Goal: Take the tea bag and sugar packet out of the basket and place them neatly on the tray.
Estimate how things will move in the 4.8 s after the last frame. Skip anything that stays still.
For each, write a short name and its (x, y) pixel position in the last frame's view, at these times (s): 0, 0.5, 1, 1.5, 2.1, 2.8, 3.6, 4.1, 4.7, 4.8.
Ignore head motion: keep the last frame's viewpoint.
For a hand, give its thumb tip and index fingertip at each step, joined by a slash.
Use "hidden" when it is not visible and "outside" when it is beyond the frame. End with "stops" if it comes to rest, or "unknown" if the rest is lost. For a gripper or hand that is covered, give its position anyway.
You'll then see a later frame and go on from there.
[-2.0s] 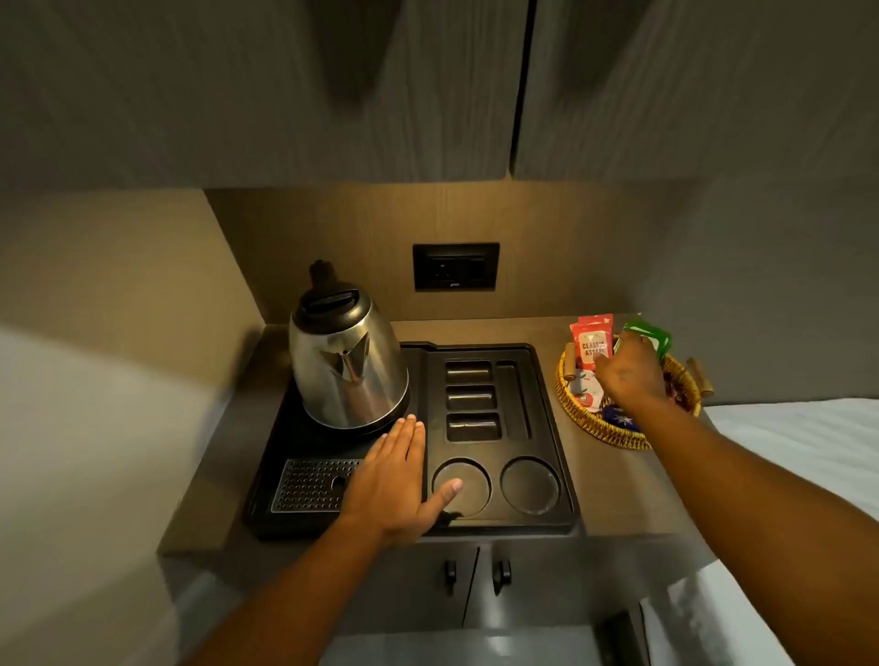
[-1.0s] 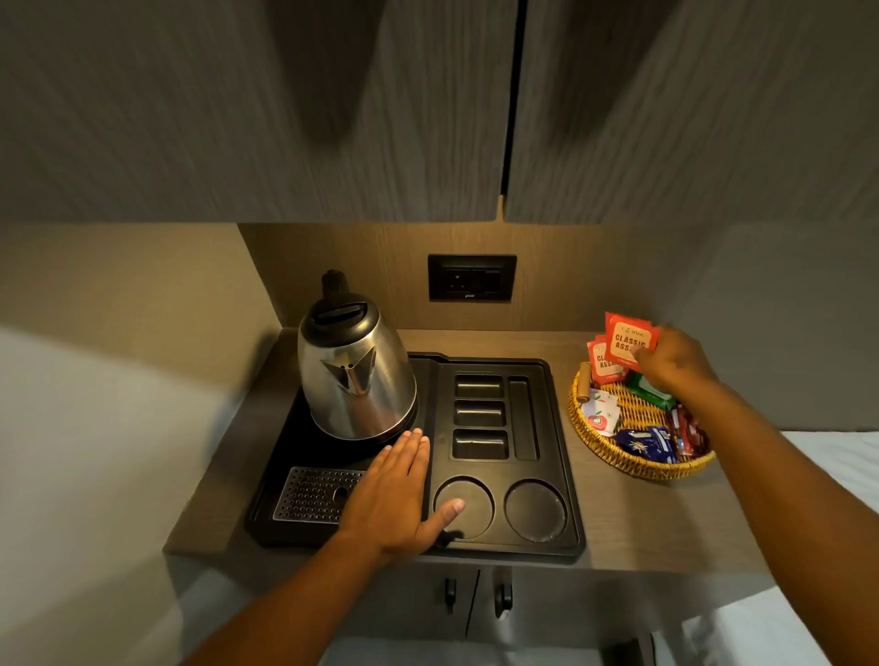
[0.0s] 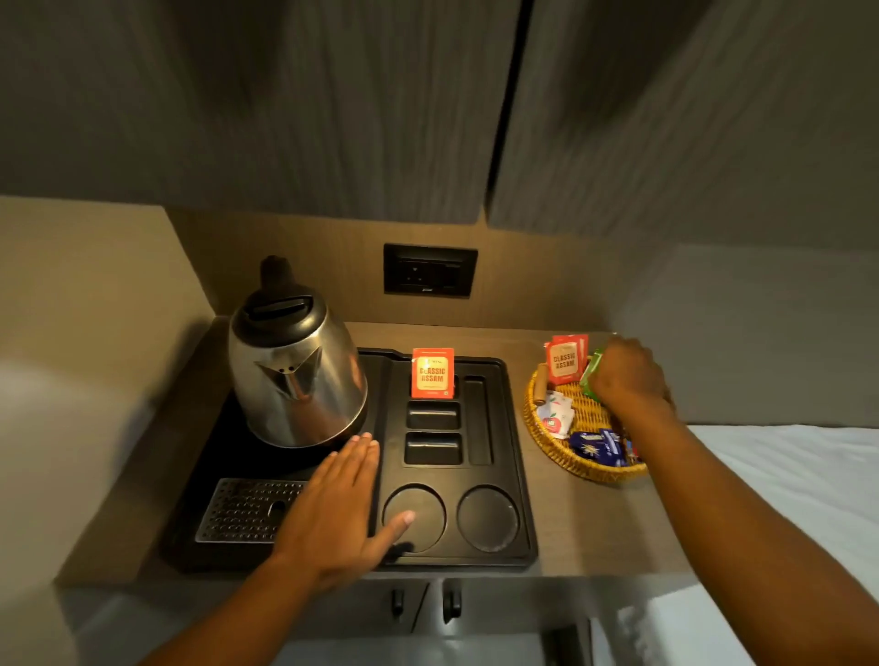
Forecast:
green Premium Green tea bag: (592, 372) (605, 374) (620, 368) (429, 391) (433, 403) stops
white sugar packet with red logo: (555, 416) (555, 416) (555, 416) (555, 416) (555, 416) (475, 423) (438, 444) stops
blue sachet: (595, 446) (595, 446) (595, 446) (595, 446) (595, 446) (595, 446) (573, 442) (478, 384) (474, 400) (474, 400)
red coffee stick sachet: (631, 435) (631, 435) (631, 435) (631, 435) (631, 435) (631, 435) (631, 435) (631, 435) (622, 417) (624, 416)
right hand: (591, 373)/(611, 351) (597, 394)/(623, 354) (622, 362)/(633, 349) (431, 402)/(434, 383) (558, 401)/(555, 365) (487, 417)/(482, 417) (584, 456)/(568, 437) (471, 394)/(483, 392) (605, 438)/(624, 418) (611, 432)/(627, 421)

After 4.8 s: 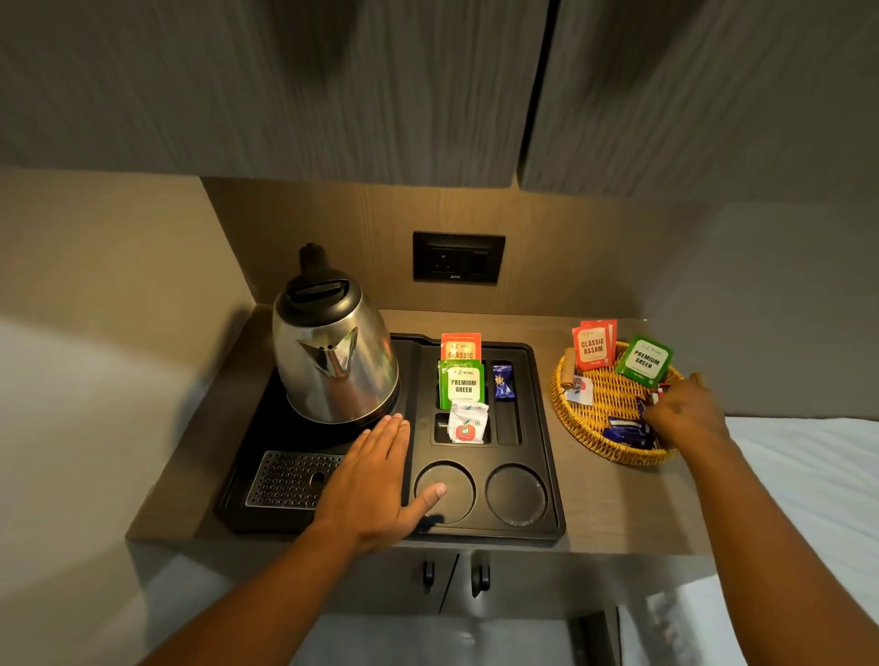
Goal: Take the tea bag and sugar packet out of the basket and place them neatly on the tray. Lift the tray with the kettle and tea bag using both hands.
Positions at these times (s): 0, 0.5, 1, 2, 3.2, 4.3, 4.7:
red Classic Assam tea bag: (461, 350) (461, 350) (461, 350) (441, 330) hidden hidden hidden
green Premium Green tea bag: (463, 384) (463, 384) (463, 384) (447, 364) hidden hidden hidden
white sugar packet with red logo: (467, 423) (467, 423) (467, 423) (453, 403) hidden hidden hidden
blue sachet: (503, 382) (503, 382) (503, 382) (487, 360) hidden hidden hidden
red coffee stick sachet: (654, 400) (515, 404) (509, 419) (498, 395) hidden hidden hidden
black plastic tray: (404, 435) (404, 435) (404, 435) (384, 417) hidden hidden hidden
steel electric kettle with black lid: (334, 347) (334, 347) (334, 347) (304, 323) hidden hidden hidden
left hand: (440, 483)/(406, 416) (441, 483)/(407, 414) (393, 473)/(377, 439) (229, 374)/(227, 400) outside unknown
right hand: (640, 417)/(657, 405) (519, 402)/(511, 410) (537, 422)/(545, 439) (528, 380)/(528, 404) unknown

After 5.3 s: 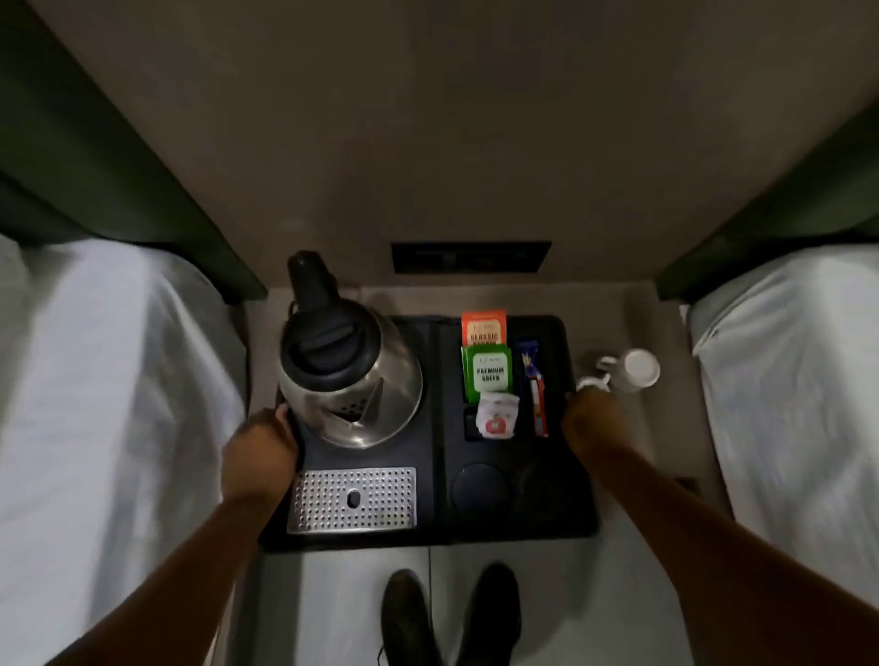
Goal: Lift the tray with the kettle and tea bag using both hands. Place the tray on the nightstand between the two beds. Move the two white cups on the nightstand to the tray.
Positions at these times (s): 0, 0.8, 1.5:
green Premium Green tea bag: (488, 372) (482, 353) (493, 348)
white sugar packet with red logo: (497, 416) (488, 389) (499, 382)
blue sachet: (529, 360) (516, 343) (527, 339)
red coffee stick sachet: (538, 406) (522, 381) (531, 375)
black plastic tray: (433, 428) (433, 394) (445, 388)
steel electric kettle with black lid: (347, 368) (369, 343) (374, 344)
left hand: (279, 415)/(279, 439) (311, 390)/(311, 406) (611, 450)/(576, 393)
right hand: (574, 403)/(571, 407) (549, 376)/(552, 383) (638, 395)/(631, 344)

